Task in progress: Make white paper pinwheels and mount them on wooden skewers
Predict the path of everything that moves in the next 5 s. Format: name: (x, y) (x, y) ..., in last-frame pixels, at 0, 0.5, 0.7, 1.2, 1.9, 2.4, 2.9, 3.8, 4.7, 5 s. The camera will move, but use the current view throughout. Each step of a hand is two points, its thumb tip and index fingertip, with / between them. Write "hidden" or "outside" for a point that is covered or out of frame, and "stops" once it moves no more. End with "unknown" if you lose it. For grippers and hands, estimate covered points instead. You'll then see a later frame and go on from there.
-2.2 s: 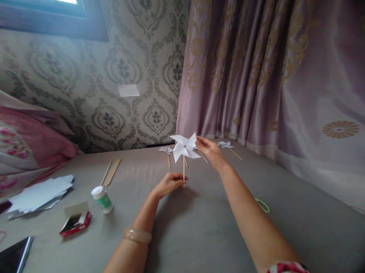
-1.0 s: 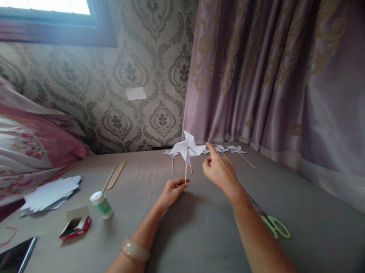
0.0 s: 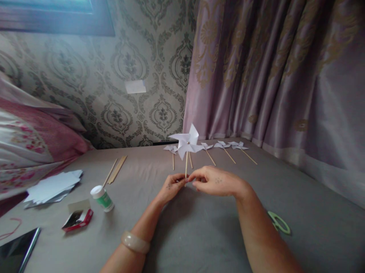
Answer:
white paper pinwheel on a wooden skewer: (188, 147) (194, 149) (195, 150) (193, 148) (201, 153) (196, 150) (198, 152) (196, 151) stops
right hand: (197, 185)/(189, 186) (213, 152)/(210, 137) (215, 154)/(213, 137) (207, 171)/(203, 175) (221, 152)/(215, 136) (210, 185)/(199, 183) (218, 153)/(213, 137) (217, 154)/(212, 135) (208, 185)/(198, 185) (212, 154)/(210, 141)

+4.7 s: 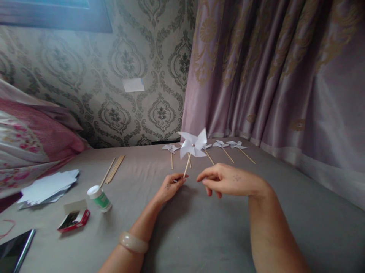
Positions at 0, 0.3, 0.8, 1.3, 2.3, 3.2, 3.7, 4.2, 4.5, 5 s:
white paper pinwheel on a wooden skewer: (192, 148) (193, 149) (194, 148) (189, 146) (154, 142) (150, 150) (153, 149) (154, 151) (154, 152) hidden
left hand: (188, 180)/(189, 178) (188, 180)/(190, 178) (188, 180)/(189, 178) (186, 178)/(187, 176) (166, 169)/(164, 167) (155, 169)/(155, 170) (158, 164)/(153, 162) stops
right hand: (207, 185)/(197, 184) (211, 153)/(209, 141) (205, 165)/(201, 165) (210, 179)/(205, 180) (285, 131)/(275, 134) (177, 184)/(176, 186) stops

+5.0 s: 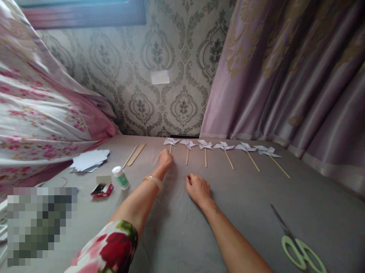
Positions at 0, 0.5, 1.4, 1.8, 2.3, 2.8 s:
right hand: (188, 178)/(187, 181) (189, 178)/(187, 181) (188, 178)/(186, 180) (184, 184)/(186, 178) (191, 205)/(187, 200) (209, 229)/(203, 223)

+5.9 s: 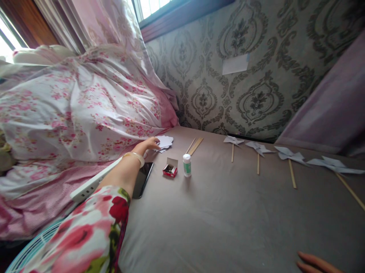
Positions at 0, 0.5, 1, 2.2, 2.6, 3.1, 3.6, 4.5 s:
white paper square: (165, 141) (160, 141) (165, 103) (332, 209) (298, 213) (273, 186) (272, 179) (268, 170)
green-handled scissors: outside outside outside outside outside outside hidden (325, 241)
left hand: (160, 149)/(160, 144) (158, 135)/(156, 133) (161, 114)/(161, 113) (311, 231)/(295, 216) (309, 236)/(301, 225) (288, 212)/(272, 198) (279, 194)/(265, 194) (282, 196)/(264, 193)

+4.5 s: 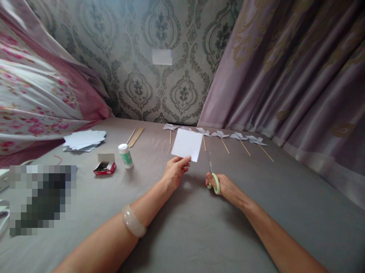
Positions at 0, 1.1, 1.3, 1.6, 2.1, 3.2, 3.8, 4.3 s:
white paper square: (187, 144) (194, 147) (194, 147) (194, 147) (194, 147) (193, 147) (197, 150) (196, 149)
green-handled scissors: (212, 174) (209, 181) (209, 181) (208, 181) (208, 180) (208, 180) stops
left hand: (194, 158)/(187, 161) (200, 160)/(197, 158) (200, 160)/(197, 158) (200, 160)/(197, 158) (201, 161)/(198, 158) (200, 160)/(197, 158) (203, 163)/(201, 163) (202, 163)/(200, 163)
right hand: (205, 173)/(208, 187) (201, 186)/(214, 196) (200, 187)/(214, 196) (200, 188)/(215, 196) (200, 188)/(214, 196) (198, 186)/(213, 196) stops

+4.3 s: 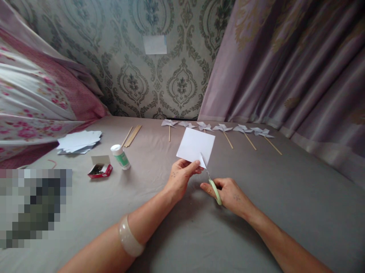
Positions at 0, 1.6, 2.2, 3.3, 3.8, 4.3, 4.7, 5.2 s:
white paper square: (196, 147) (205, 164) (211, 153) (193, 142) stops
green-handled scissors: (210, 180) (237, 163) (241, 165) (213, 181) (209, 185) stops
left hand: (202, 162)/(200, 162) (192, 168)/(194, 168) (203, 163)/(200, 163) (200, 158)/(195, 154) (202, 160)/(198, 156) stops
right hand: (200, 186)/(216, 196) (224, 166)/(227, 173) (224, 164)/(225, 169) (201, 183)/(214, 197) (197, 190)/(214, 201) stops

